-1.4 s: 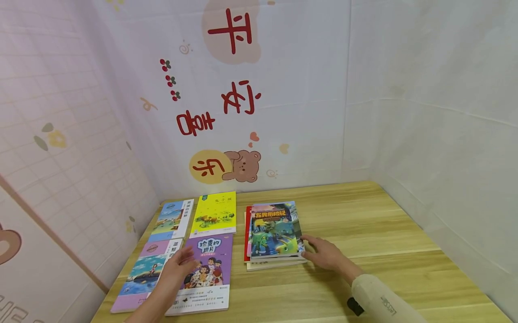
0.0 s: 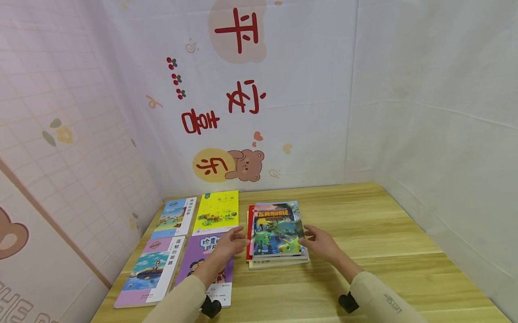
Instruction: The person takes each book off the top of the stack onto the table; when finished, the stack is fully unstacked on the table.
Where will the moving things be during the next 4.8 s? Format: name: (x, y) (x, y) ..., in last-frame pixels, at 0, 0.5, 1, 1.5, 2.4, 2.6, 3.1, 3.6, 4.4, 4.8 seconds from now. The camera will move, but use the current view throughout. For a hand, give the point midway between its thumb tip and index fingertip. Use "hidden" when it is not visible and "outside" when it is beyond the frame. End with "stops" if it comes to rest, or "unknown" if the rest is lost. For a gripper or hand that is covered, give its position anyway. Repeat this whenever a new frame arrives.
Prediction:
dark green comic book: (277, 231) (277, 231) (277, 231) (277, 230) (279, 230) (279, 230) (280, 227) (292, 214) (323, 199) (322, 201)
left hand: (245, 236) (252, 242) stops
right hand: (302, 235) (299, 239) (297, 242) (297, 243) (302, 243) (302, 241) (303, 233) (313, 220) (342, 203) (341, 206)

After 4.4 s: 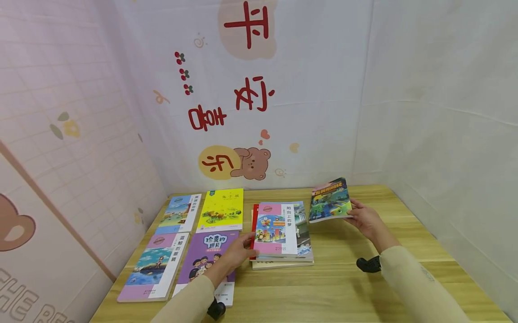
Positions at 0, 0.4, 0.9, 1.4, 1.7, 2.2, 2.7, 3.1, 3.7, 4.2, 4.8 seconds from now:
pink book with colorful buildings: (275, 229) (275, 229) (275, 229) (275, 229) (275, 229) (275, 229) (275, 229) (283, 236) (289, 233) stops
right hand: (349, 206) (348, 209) (346, 206) (325, 208) (313, 217) (306, 229) (307, 234) (307, 236) (306, 236) (309, 237) (311, 242)

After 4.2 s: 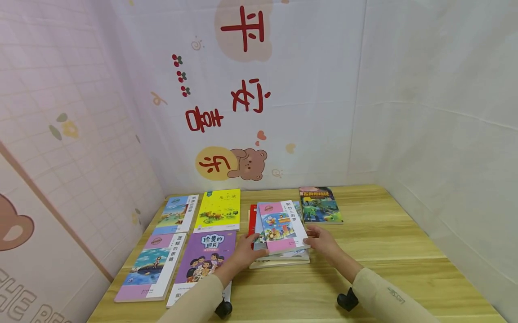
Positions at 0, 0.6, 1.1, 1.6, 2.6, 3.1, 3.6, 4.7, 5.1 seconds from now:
pink book with colorful buildings: (282, 227) (283, 227) (288, 227) (289, 229) (292, 225) (297, 221) (305, 215) (345, 199) (361, 202)
right hand: (305, 236) (306, 241) (311, 239) (311, 238) (316, 231) (320, 225) (327, 220) (365, 206) (382, 209)

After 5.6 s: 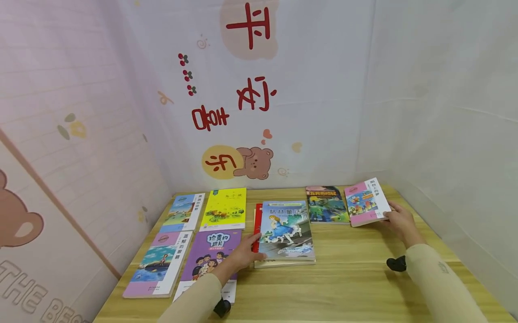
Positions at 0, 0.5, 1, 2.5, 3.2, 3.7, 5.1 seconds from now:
right hand: (390, 209) (387, 203) (359, 203) (313, 239) (312, 240) (312, 240) (311, 230)

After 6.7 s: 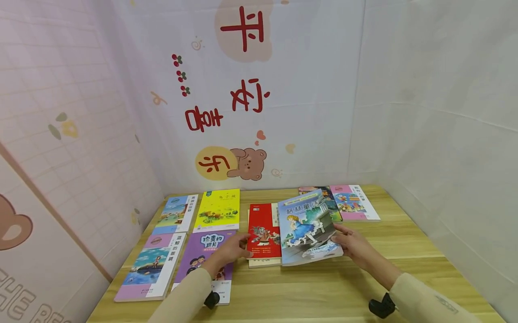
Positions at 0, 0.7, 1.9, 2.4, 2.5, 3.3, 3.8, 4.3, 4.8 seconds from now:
blue fairy tale book: (308, 228) (326, 236) (342, 251) stops
right hand: (335, 232) (354, 238) unknown

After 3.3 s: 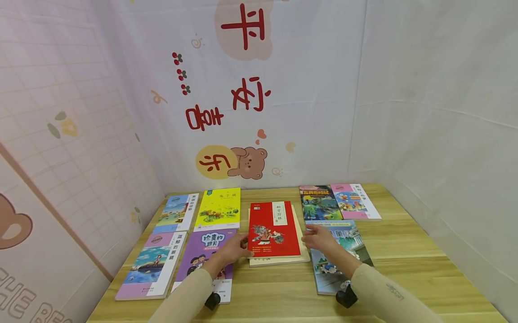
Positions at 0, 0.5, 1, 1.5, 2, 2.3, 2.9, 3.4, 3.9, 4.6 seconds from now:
red book: (274, 229) (274, 229) (274, 228) (276, 227) (276, 226) (278, 226) (282, 225) (285, 224) (293, 224) (310, 225)
right hand: (305, 234) (300, 237) (300, 236) (296, 234) (294, 232) (296, 232) (304, 230) (311, 227) (319, 229) (336, 231)

